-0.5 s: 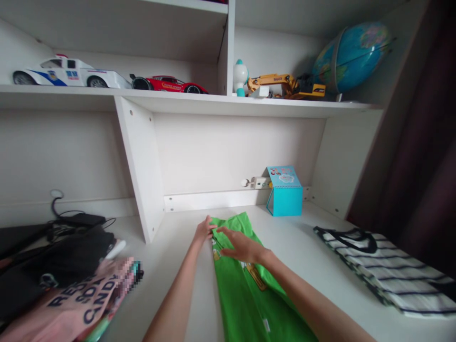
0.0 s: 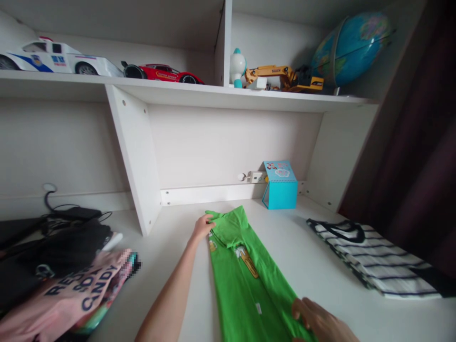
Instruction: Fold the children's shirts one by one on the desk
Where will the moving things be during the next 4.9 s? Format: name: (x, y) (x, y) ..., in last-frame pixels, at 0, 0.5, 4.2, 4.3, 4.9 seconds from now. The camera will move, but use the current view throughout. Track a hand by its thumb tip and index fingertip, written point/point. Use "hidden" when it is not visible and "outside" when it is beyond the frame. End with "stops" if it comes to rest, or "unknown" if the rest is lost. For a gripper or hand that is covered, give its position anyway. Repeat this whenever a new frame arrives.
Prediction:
green T-shirt: (253, 280) (242, 274) hidden (287, 318) (255, 262)

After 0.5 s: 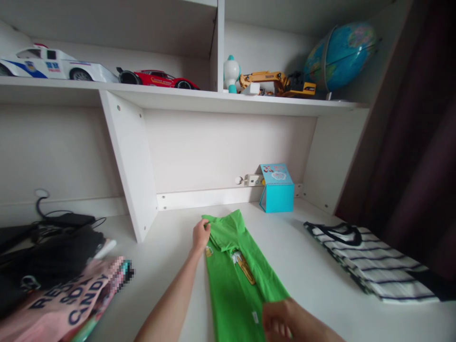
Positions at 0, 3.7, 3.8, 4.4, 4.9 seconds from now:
green T-shirt: (239, 280) hidden outside (255, 268) (254, 268)

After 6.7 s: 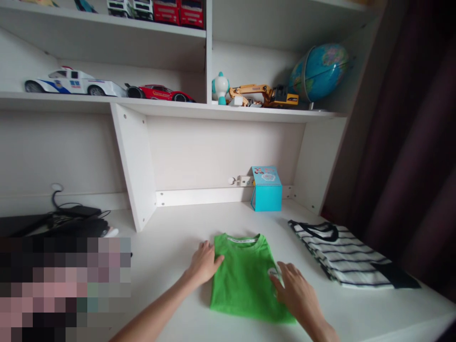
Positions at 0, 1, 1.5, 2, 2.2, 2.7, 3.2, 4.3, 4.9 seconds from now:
green T-shirt: (246, 276) (364, 245) (359, 255) (338, 246) (337, 253) stops
black T-shirt with white lettering: (71, 234) (71, 234) (71, 234) (71, 234) (71, 234) (54, 250) (232, 246) (274, 237) (237, 264)
left hand: (223, 255)/(216, 248) (323, 248)/(322, 230) (290, 262)/(287, 244) (158, 231)/(161, 228) (112, 217)/(111, 215) (110, 210)/(106, 214) (227, 192)/(215, 199) (171, 146)/(172, 160) (223, 254)/(223, 239)
right hand: (274, 274)/(275, 271) (372, 236)/(362, 230) (333, 241)/(333, 228) (319, 249)/(318, 245) (299, 249)/(297, 244) (283, 252)/(282, 251) (259, 225)/(255, 230) (311, 163)/(306, 169) (246, 254)/(246, 240)

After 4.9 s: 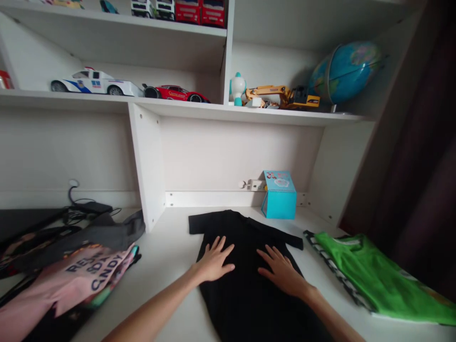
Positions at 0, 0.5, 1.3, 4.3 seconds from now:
black T-shirt with white lettering: (249, 276) (236, 281) (234, 275) (248, 270)
left hand: (234, 264)/(234, 246) (217, 246)/(216, 236) (199, 235)/(197, 228) (223, 232)/(218, 222)
right hand: (259, 265)/(258, 249) (260, 259)/(255, 253) (241, 244)/(243, 233) (243, 319)/(231, 300)

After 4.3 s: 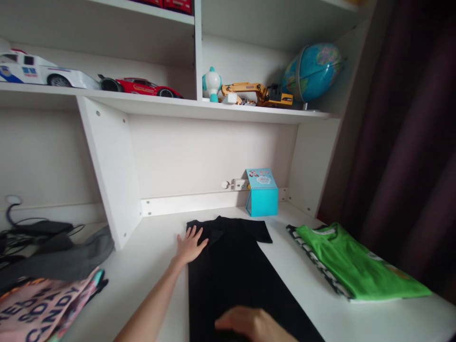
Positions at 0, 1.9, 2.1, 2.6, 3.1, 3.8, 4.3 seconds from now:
black T-shirt with white lettering: (235, 276) (234, 280) (228, 285) (223, 288) (224, 289) (221, 264) (221, 267)
left hand: (207, 238)/(202, 228) (189, 228)/(190, 223) (189, 228)/(190, 223) (195, 234)/(197, 229) (195, 234)/(196, 230) (193, 235)/(195, 229) (191, 236)/(194, 230)
right hand: outside/(213, 322) (237, 216)/(240, 215) (207, 221)/(211, 219) (258, 323)/(252, 304) outside (223, 218)/(224, 218) (220, 215)/(222, 214)

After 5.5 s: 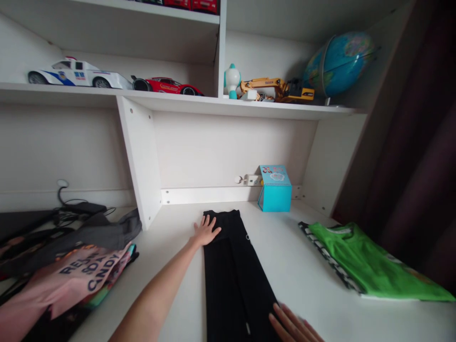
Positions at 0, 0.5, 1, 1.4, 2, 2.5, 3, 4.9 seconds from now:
black T-shirt with white lettering: (234, 274) (234, 274) (240, 294) (233, 269) (235, 261) (243, 267) (253, 255) (360, 259)
left hand: (220, 228)/(216, 218) outside/(247, 328) outside/(227, 328) (216, 236)/(215, 237) (214, 227)/(218, 222) (214, 256)/(221, 247) (220, 272)/(232, 265) (346, 273)/(329, 246)

